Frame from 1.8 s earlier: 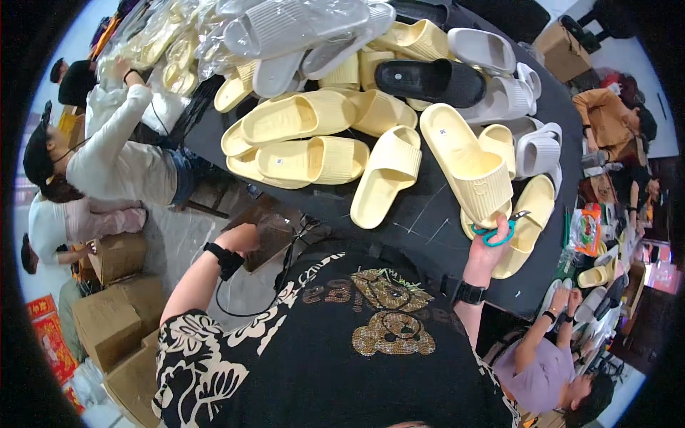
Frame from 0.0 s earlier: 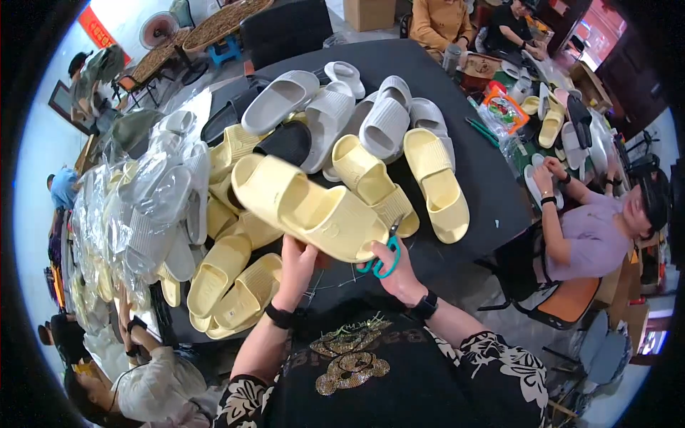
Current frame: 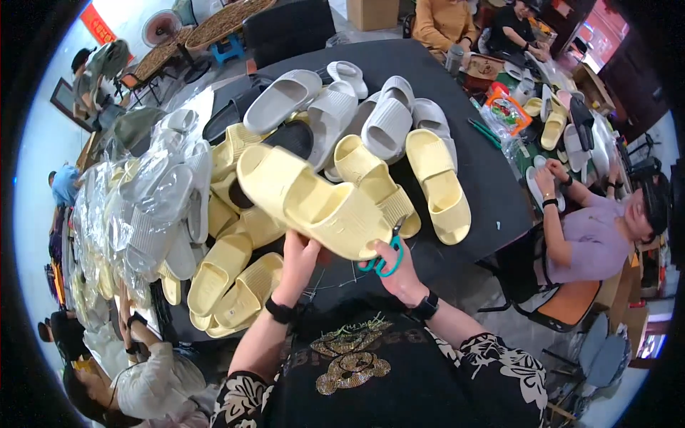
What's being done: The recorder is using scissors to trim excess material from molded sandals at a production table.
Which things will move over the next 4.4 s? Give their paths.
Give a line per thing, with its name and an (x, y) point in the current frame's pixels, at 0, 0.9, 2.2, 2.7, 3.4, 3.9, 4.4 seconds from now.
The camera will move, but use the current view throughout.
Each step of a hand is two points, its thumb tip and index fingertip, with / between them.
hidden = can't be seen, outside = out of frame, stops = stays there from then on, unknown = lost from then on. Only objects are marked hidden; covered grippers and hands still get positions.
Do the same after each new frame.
teal-handled scissors: (387, 251) (372, 236) (309, 278) (330, 249) (353, 220) (369, 215) (355, 205)
yellow slide sandal: (337, 216) (351, 129) stops
yellow slide sandal: (285, 186) (343, 98) stops
yellow slide sandal: (219, 274) (217, 270) (235, 261) (240, 259) (303, 237) (312, 233) (299, 229)
left hand: (320, 233)/(312, 224) (222, 285)/(211, 278) (263, 283)/(253, 269) (260, 280)/(256, 265) (257, 286)/(262, 277) (280, 356)/(279, 352) (297, 339)/(293, 334)
right hand: (376, 242)/(370, 233) (362, 228)/(363, 222) (307, 281)/(297, 276) (317, 255)/(315, 247) (340, 223)/(344, 206) (362, 221)/(361, 199) (355, 218)/(350, 193)

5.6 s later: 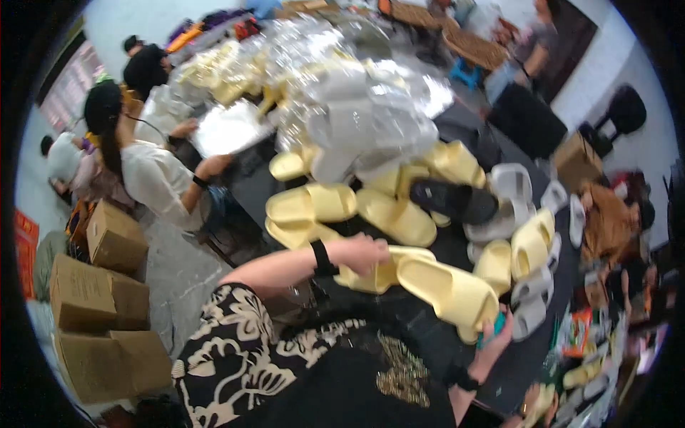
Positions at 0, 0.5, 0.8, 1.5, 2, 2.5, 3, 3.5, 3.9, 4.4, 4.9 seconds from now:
teal-handled scissors: (495, 326) (478, 318) (453, 302) (506, 351) (478, 345) (437, 321) (413, 303) (409, 298) (412, 273) (412, 271) (406, 258)
yellow slide sandal: (447, 291) (433, 289) (415, 278) (513, 299) (516, 307) stops
yellow slide sandal: (380, 270) (379, 258) (375, 259) (502, 251) (540, 276) stops
yellow slide sandal: (311, 204) (311, 204) (311, 204) (311, 204) (311, 204) (377, 245) (374, 246) (374, 246) (372, 246) (373, 246) (370, 237)
yellow slide sandal: (301, 234) (301, 234) (301, 234) (301, 234) (301, 234) (345, 257) stops
left hand: (364, 271)/(379, 261) (344, 245)/(341, 238) (346, 250)/(345, 245) (322, 216)/(322, 212) (360, 239)/(357, 232) (395, 295)/(399, 294) (376, 291)/(381, 291) (368, 297)/(374, 296) (336, 316)/(342, 314) (288, 337)/(290, 340) (234, 298)/(226, 287)
right hand: (488, 320)/(505, 306) (471, 312)/(480, 302) (445, 298)/(452, 288) (514, 343)/(511, 338) (490, 335)/(486, 333) (427, 320)/(439, 302) (410, 310)/(415, 291) (408, 302)/(414, 288) (403, 274)/(415, 264) (403, 268)/(414, 261) (397, 260)/(407, 254)

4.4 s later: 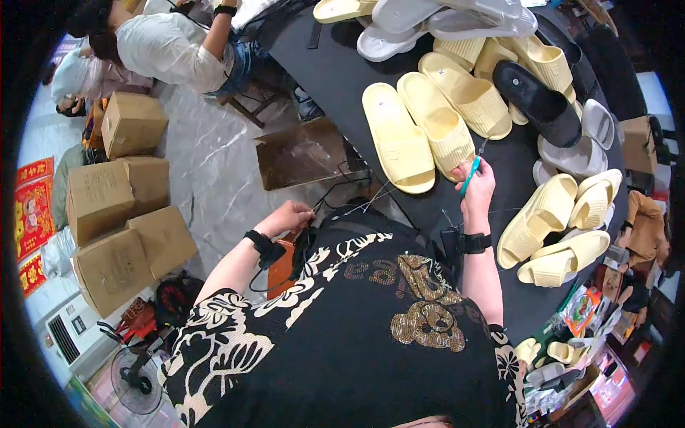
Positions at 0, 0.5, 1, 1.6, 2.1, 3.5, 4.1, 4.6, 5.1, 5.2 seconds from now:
teal-handled scissors: (472, 169) (469, 151) (467, 177) (469, 173) (481, 180) (522, 222) (494, 229) (514, 250) (489, 241) (488, 232)
yellow slide sandal: (437, 125) (435, 113) (445, 133) (451, 130) (450, 138) (497, 184) (481, 171) (522, 149) (568, 164) (565, 161)
yellow slide sandal: (398, 138) (398, 138) (398, 138) (402, 130) (390, 114) (434, 135) (413, 128) (452, 133) (520, 164) (520, 164)
left hand: (312, 215)/(314, 219) (255, 165)/(248, 153) (397, 177)/(387, 178) (396, 169)/(385, 162) (365, 132)/(372, 110) (407, 96)/(421, 93) (384, 95)/(401, 85) (426, 106)/(437, 101) (497, 153)/(505, 140) (503, 168)/(505, 146)
right hand: (464, 162)/(476, 157) (459, 151)/(471, 146) (461, 170)/(472, 165) (461, 168)/(471, 162) (473, 176)/(484, 167) (507, 221)/(525, 206) (486, 227)/(502, 214) (513, 241)/(523, 235) (487, 234)/(496, 228) (486, 226)/(494, 220)

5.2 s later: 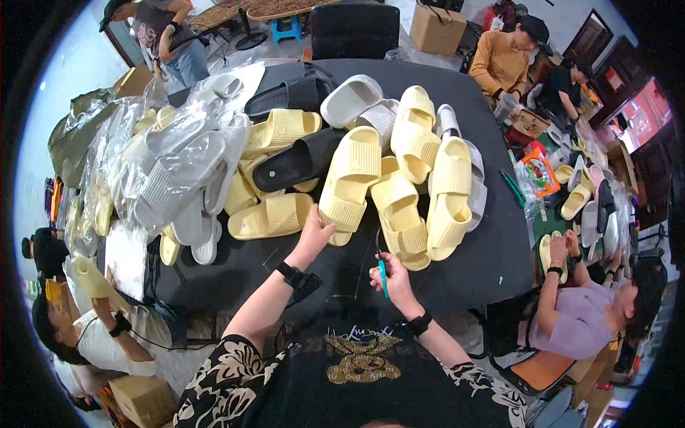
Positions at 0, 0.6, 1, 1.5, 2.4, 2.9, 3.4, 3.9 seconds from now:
teal-handled scissors: (381, 269) (375, 249) (392, 254) (405, 258) (399, 260) (394, 258) (393, 263) (398, 268)
yellow slide sandal: (415, 144) (418, 144) (428, 140) (446, 141) (452, 149) stops
yellow slide sandal: (415, 110) (418, 108) (424, 104) (437, 104) (444, 101) (444, 101) (444, 101) hidden
yellow slide sandal: (447, 214) (446, 216) (457, 211) (472, 216) (476, 222) stops
yellow slide sandal: (452, 165) (451, 171) (456, 168) (473, 175) (479, 183) stops
yellow slide sandal: (355, 167) (365, 160) (381, 152) (407, 149) (413, 165) stops
yellow slide sandal: (341, 210) (352, 208) (368, 203) (391, 199) (398, 197) stops
black slide sandal: (300, 159) (316, 151) (336, 139) (364, 133) (374, 130) (374, 130) (393, 108) (413, 85)
black slide sandal: (288, 96) (288, 96) (288, 96) (288, 96) (313, 102) (332, 105) (400, 115) (429, 113)
nested pair of yellow sandals: (399, 213) (403, 210) (416, 205) (434, 204) (439, 214) stops
light gray slide sandal: (351, 101) (353, 97) (359, 90) (368, 86) (382, 96) stops
light gray slide sandal: (378, 118) (380, 118) (391, 105) (404, 93) (424, 86) (424, 86) (424, 86) hidden
left hand: (337, 227)/(328, 210) (358, 191)/(325, 162) (372, 178)/(345, 155) (397, 171)/(373, 150) (323, 117)/(312, 105) (349, 122)/(325, 112) (432, 139)/(423, 115) (481, 137)/(476, 105)
right hand: (372, 270)/(377, 257) (363, 250)/(372, 235) (382, 255)/(392, 240) (395, 260)/(406, 244) (391, 261)/(401, 245) (385, 261)/(397, 245) (383, 262)/(394, 248) (391, 261)/(399, 246)

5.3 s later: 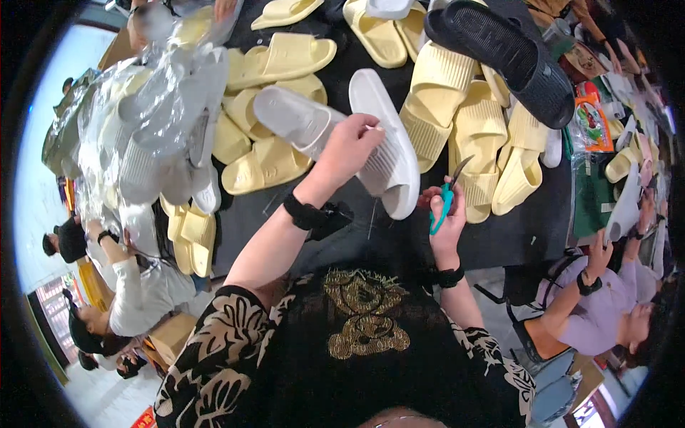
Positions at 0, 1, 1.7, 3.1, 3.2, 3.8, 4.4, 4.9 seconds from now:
teal-handled scissors: (445, 199) (468, 242) (428, 208) (383, 222) (396, 219) (414, 212) (421, 218) (442, 195)
light gray slide sandal: (385, 141) (409, 193) (372, 177) (362, 189) (362, 189) (370, 187) (374, 179) (369, 153)
light gray slide sandal: (307, 126) (368, 202) (284, 252) (284, 252) (284, 252) (284, 252) (284, 252) (293, 232)
left hand: (382, 131)/(377, 124) (381, 198)/(380, 178) (304, 227)/(304, 216) (295, 211)/(301, 207) (276, 213)/(282, 208) (210, 287)/(212, 285) (311, 250)/(310, 241) (293, 244)/(287, 234)
right hand: (433, 197)/(445, 179) (457, 237)/(468, 217) (417, 212)/(434, 193) (369, 233)/(372, 213) (383, 227)/(393, 204) (399, 214)/(414, 197) (411, 207)/(421, 191) (425, 190)/(435, 174)

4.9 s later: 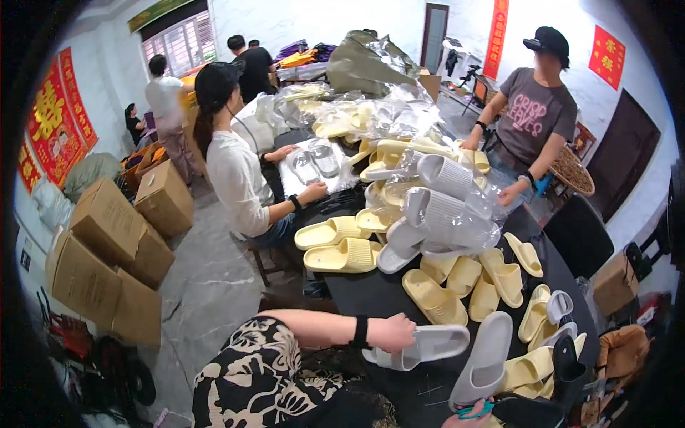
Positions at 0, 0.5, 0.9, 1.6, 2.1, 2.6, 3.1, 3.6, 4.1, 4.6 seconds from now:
teal-handled scissors: (478, 410) (469, 420) (461, 427) (456, 416) (456, 413) (459, 394) (455, 402) outside outside (434, 422)
light gray slide sandal: (482, 361) (468, 375) (457, 385) (444, 381) (443, 387) (438, 374) (434, 384) (479, 421) outside outside
light gray slide sandal: (420, 346) (414, 347) (410, 349) (410, 349) (410, 349) (395, 339) (411, 353) (455, 391) (468, 397) (473, 399)
left hand: (395, 346)/(400, 339) (444, 402)/(481, 389) (388, 386)/(428, 379) (322, 271)/(353, 273) (390, 307)/(396, 298) (367, 320)/(370, 319) (386, 328)/(394, 326) (439, 375)/(442, 371) (458, 379)/(464, 372) (460, 365)/(471, 355)
right hand: (477, 400)/(486, 399) (480, 413)/(491, 411) (462, 420)/(473, 420) (452, 409)/(466, 410) (452, 408)/(467, 407) (452, 391)/(466, 385) (446, 399)/(461, 393) outside outside (432, 415)/(451, 413)

